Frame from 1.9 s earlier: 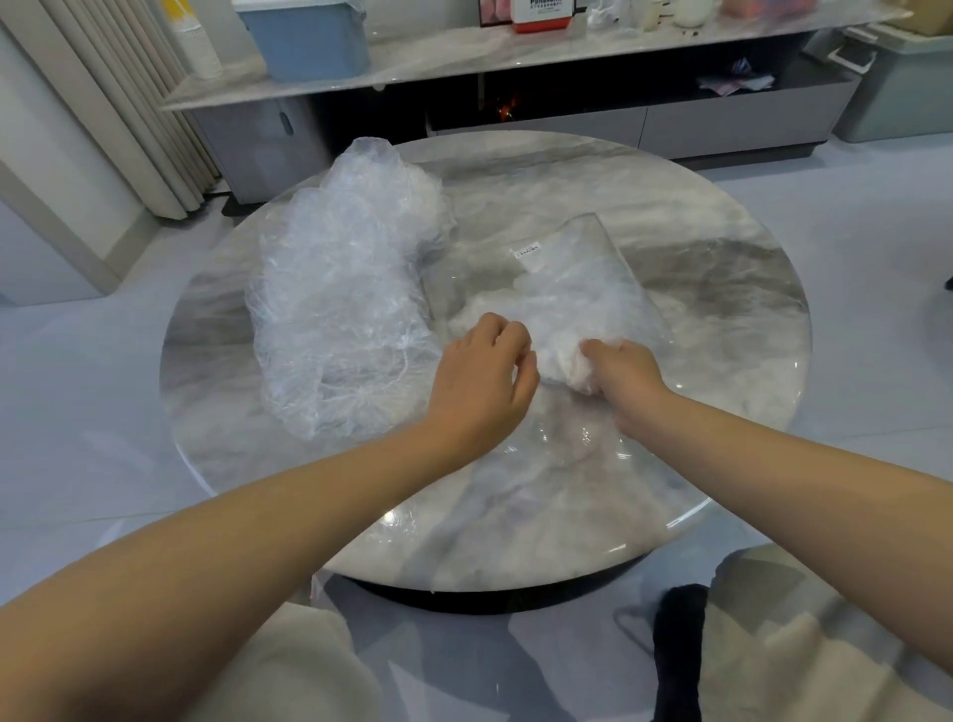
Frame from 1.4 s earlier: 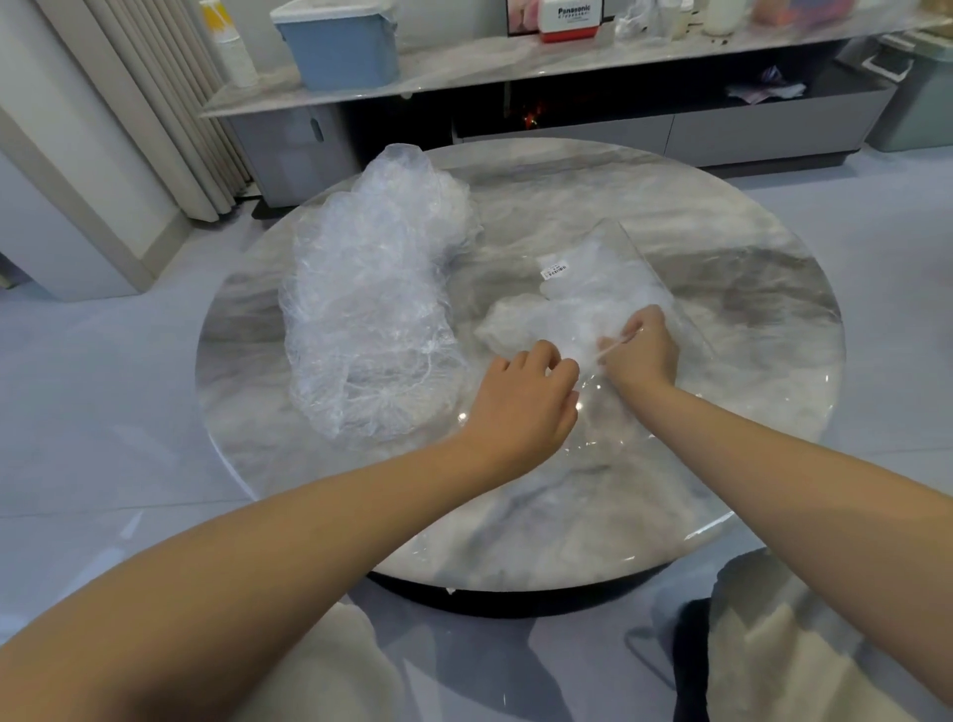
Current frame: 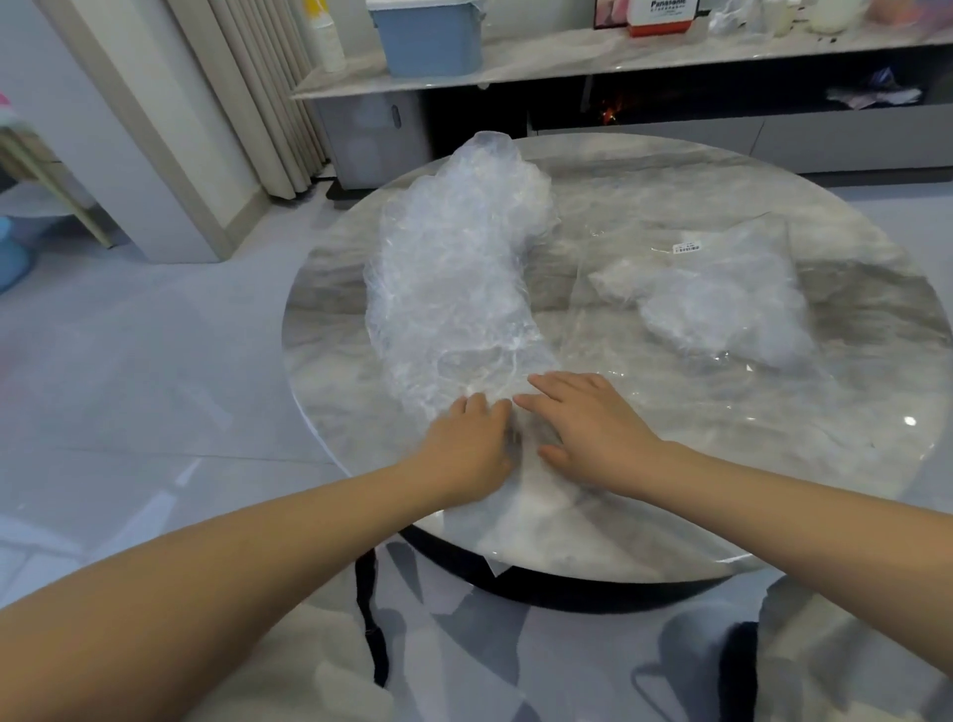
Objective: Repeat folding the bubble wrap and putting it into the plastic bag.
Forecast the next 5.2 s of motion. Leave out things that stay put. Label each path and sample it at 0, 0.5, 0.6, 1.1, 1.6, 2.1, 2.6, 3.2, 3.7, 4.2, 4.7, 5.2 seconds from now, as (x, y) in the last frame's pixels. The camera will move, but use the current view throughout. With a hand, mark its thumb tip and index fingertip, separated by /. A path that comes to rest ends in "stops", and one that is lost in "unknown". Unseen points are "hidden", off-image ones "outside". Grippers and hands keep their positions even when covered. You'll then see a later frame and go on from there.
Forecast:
clear plastic wrap piece: (484, 384) (470, 420) (473, 427) (505, 513) (521, 489) (519, 476) (535, 507) (552, 515) (551, 511) (525, 486) (513, 482) (535, 500)
left hand: (511, 442)/(503, 404) (470, 440)/(473, 434) (460, 438)/(457, 415) (503, 559)/(495, 479) (460, 450)/(447, 485) (457, 441)/(442, 436) (516, 527)/(502, 468) (524, 504)/(534, 437) (545, 571)/(562, 497) (517, 469)/(481, 514) (472, 422)/(477, 447) (523, 521)/(517, 460)
right hand: (532, 437)/(506, 380) (528, 456)/(526, 451) (515, 435)/(517, 436) (536, 467)/(545, 479) (577, 455)/(587, 477) (574, 460)/(574, 434) (575, 502)/(559, 477) (594, 610)/(567, 542) (564, 530)/(562, 537) (532, 455)/(554, 499) (529, 473)/(572, 488) (546, 481)/(574, 491)

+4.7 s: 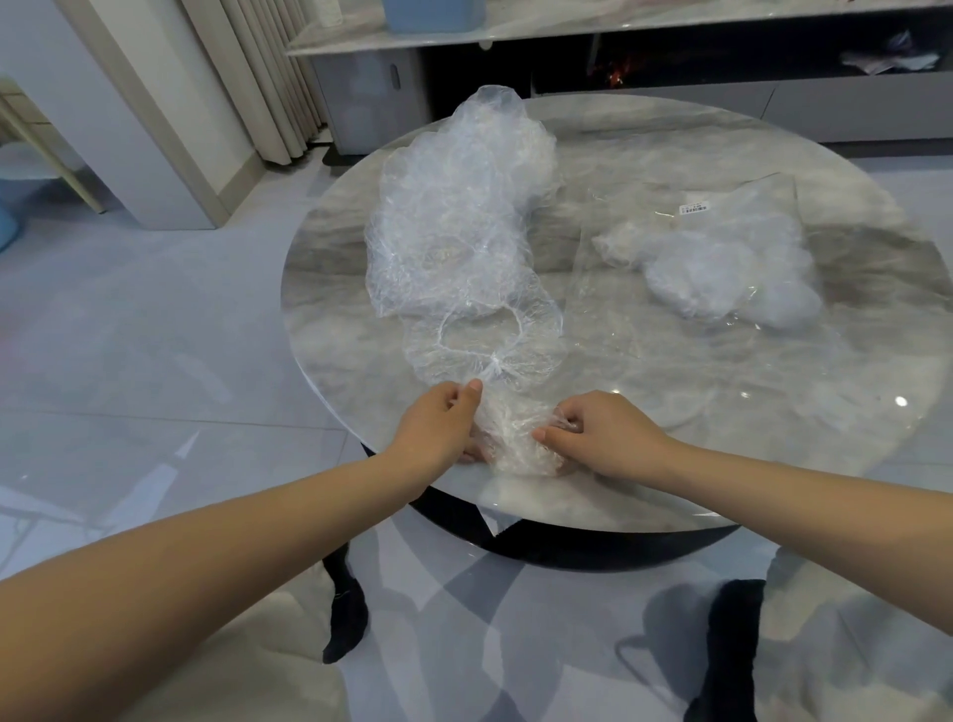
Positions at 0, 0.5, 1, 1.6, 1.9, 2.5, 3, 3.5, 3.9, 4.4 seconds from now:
clear plastic wrap piece: (518, 433) (540, 452) (532, 452) (549, 447) (539, 430) (542, 442) (539, 457) (541, 440) (602, 383) (673, 357)
left hand: (477, 376)/(482, 402) (528, 472)/(522, 416) (528, 483)/(535, 412) (541, 433)/(534, 459) (518, 416)/(513, 417) (533, 478)/(539, 417) (539, 510)/(540, 421) (520, 447)/(540, 427) (602, 387)/(595, 384) (627, 356)/(602, 378)
right hand: (533, 427)/(576, 442) (550, 436)/(579, 445) (551, 486)/(547, 458) (536, 413)/(548, 422) (536, 429)/(553, 391) (548, 433)/(550, 383) (550, 456)/(568, 437) (544, 469)/(539, 416) (607, 382)/(613, 378) (683, 355)/(696, 368)

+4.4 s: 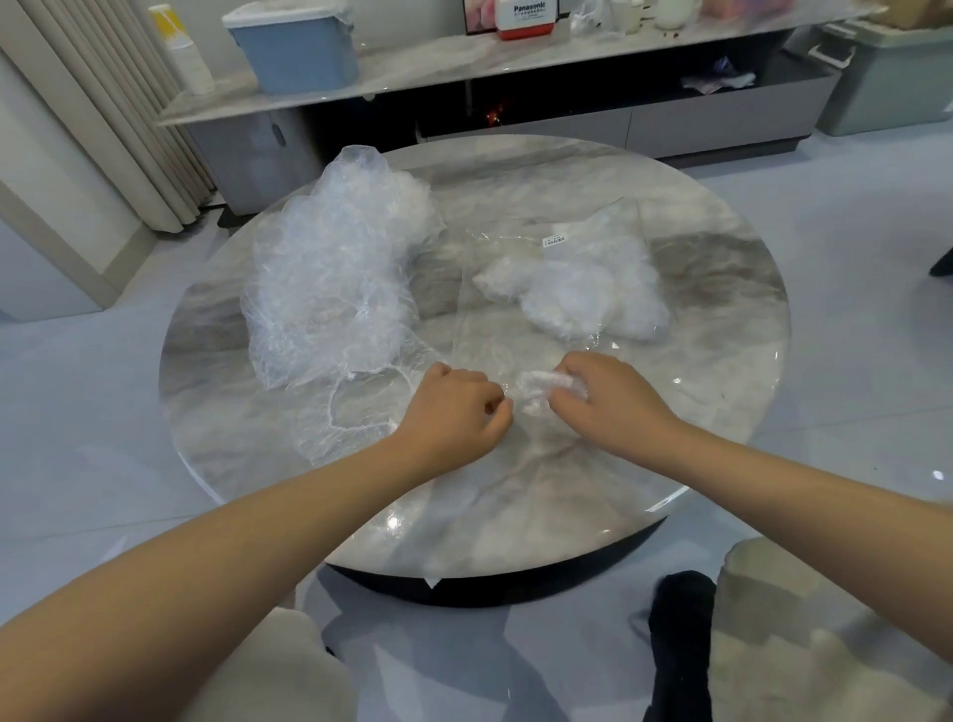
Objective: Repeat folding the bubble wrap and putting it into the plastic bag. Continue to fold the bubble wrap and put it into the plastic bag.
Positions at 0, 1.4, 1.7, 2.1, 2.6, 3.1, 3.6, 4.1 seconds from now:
clear plastic wrap piece: (545, 389) (591, 308) (583, 313) (577, 329) stops
clear plastic wrap piece: (366, 408) (366, 408) (366, 408) (366, 408) (366, 408) (370, 429) (376, 463) (412, 478)
left hand: (506, 394)/(490, 417) (518, 386)/(527, 308) (519, 392)/(530, 314) (505, 405)/(513, 344) (450, 424)/(445, 383) (376, 459)/(381, 449) (389, 518)/(384, 526) (357, 470)/(345, 499)
right hand: (552, 385)/(567, 395) (578, 313)/(595, 288) (568, 334)/(602, 293) (541, 391)/(561, 323) (488, 442)/(459, 371) (443, 473)/(418, 430) (432, 488)/(449, 494) (462, 461)/(480, 476)

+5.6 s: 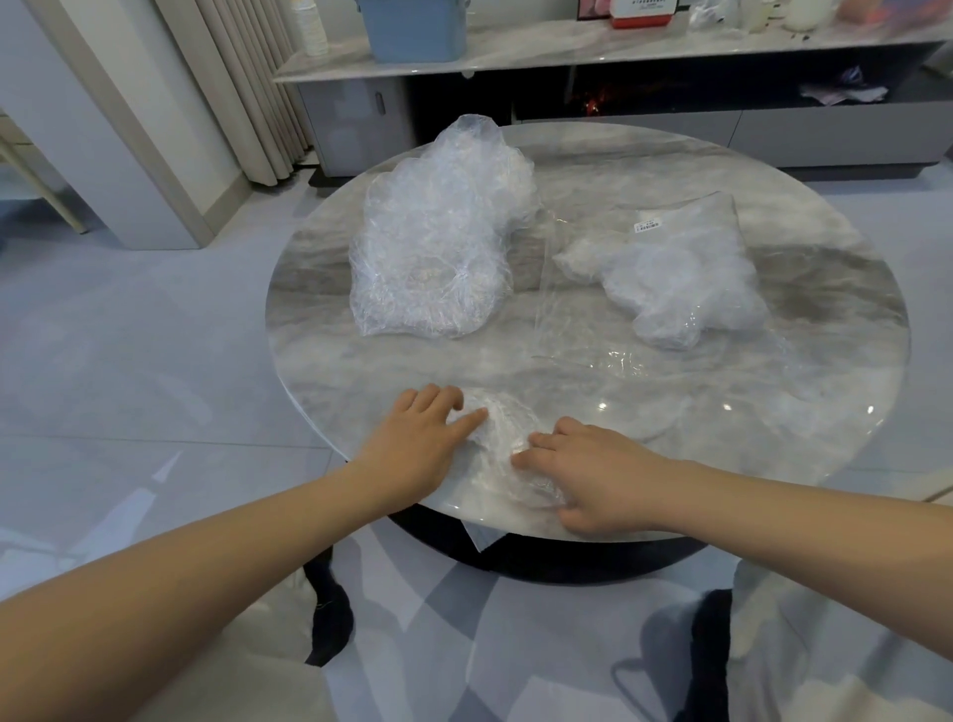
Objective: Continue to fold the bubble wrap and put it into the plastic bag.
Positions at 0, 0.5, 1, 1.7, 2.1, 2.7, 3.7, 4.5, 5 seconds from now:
clear plastic wrap piece: (503, 447) (506, 454) (499, 424) (526, 463) (515, 452) (513, 463) (511, 465) (525, 437) (569, 356)
left hand: (437, 450)/(472, 414) (521, 509)/(533, 436) (486, 415)/(453, 453) (516, 484)/(532, 419) (524, 500)/(524, 423) (523, 475)/(511, 467) (511, 502)/(507, 426) (510, 421)/(500, 437) (559, 344)/(557, 337)
right hand: (547, 496)/(505, 453) (506, 471)/(538, 480) (513, 455)/(547, 440) (520, 433)/(537, 443) (540, 462)/(530, 435) (530, 451)/(544, 462) (523, 476)/(522, 459) (515, 450)/(522, 434) (582, 353)/(603, 370)

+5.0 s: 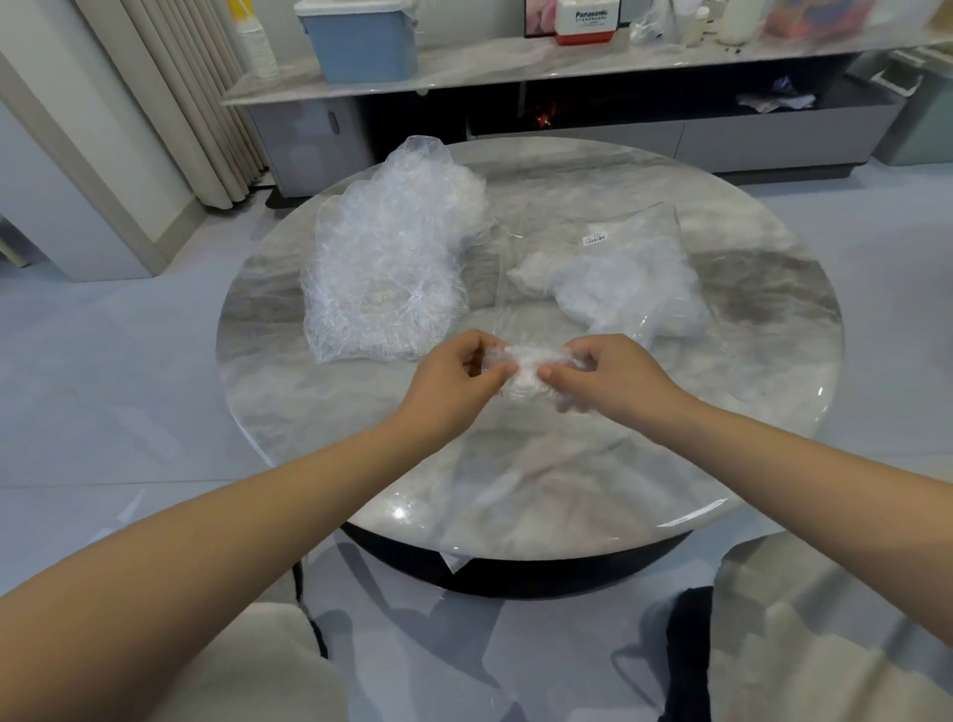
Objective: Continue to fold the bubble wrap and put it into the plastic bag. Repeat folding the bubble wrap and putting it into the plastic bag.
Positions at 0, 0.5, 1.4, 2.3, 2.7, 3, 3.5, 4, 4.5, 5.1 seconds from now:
clear plastic bag with white label: (605, 293) (608, 286) (599, 287) (588, 280) (583, 281) (590, 275) stops
clear plastic wrap piece: (527, 371) (594, 347) (634, 324) (620, 296) hidden hidden hidden hidden hidden hidden
clear plastic wrap piece: hidden hidden hidden hidden hidden hidden (389, 302) (406, 330) (414, 391) (467, 467)
left hand: (514, 362)/(512, 354) (540, 348)/(547, 317) (564, 312)/(557, 312) (536, 365)/(570, 330) (527, 363)/(554, 324) (569, 339)/(560, 313) (449, 347)/(438, 301) (437, 368)/(444, 359) (445, 388)/(449, 377) (423, 481)/(408, 507)
right hand: (537, 369)/(560, 384) (610, 339)/(629, 345) (646, 303)/(652, 313) (598, 315)/(610, 279) (582, 331)/(602, 287) (583, 337)/(594, 340) (509, 339)/(498, 307) (464, 377)/(442, 337) (451, 394)/(463, 401) (506, 446)/(510, 464)

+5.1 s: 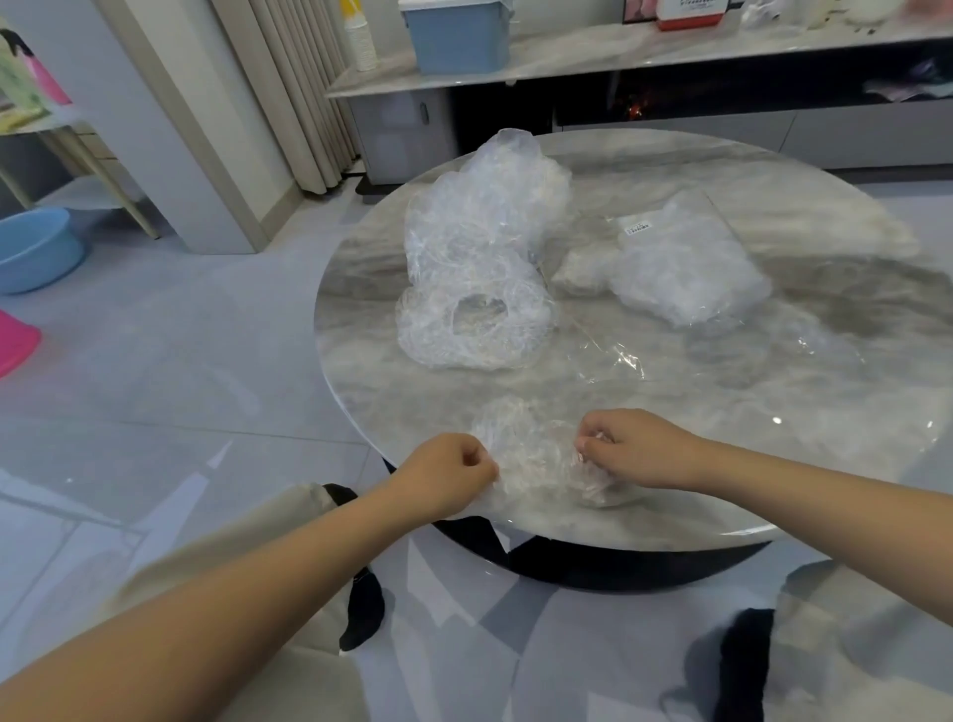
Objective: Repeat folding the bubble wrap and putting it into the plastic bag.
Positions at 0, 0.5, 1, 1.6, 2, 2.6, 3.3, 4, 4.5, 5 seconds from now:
clear plastic wrap piece: (536, 451) (536, 449) (538, 444) (551, 443) (550, 425) (545, 456) (554, 437) (541, 453) (545, 439) (545, 443)
left hand: (492, 460)/(477, 482) (488, 418)/(475, 432) (496, 408)/(489, 383) (529, 389)/(526, 393) (516, 422)/(518, 417) (547, 472)/(549, 407) (535, 430)/(540, 421) (535, 492)/(551, 435) (530, 452)/(549, 443) (523, 417)/(529, 415)
right hand: (574, 437)/(577, 454) (577, 421)/(595, 438) (563, 430)/(584, 406) (592, 435)/(604, 433) (624, 452)/(590, 425) (581, 498)/(547, 489) (552, 420)/(551, 397) (560, 436)/(550, 427) (546, 483)/(566, 449) (557, 436)/(564, 423)

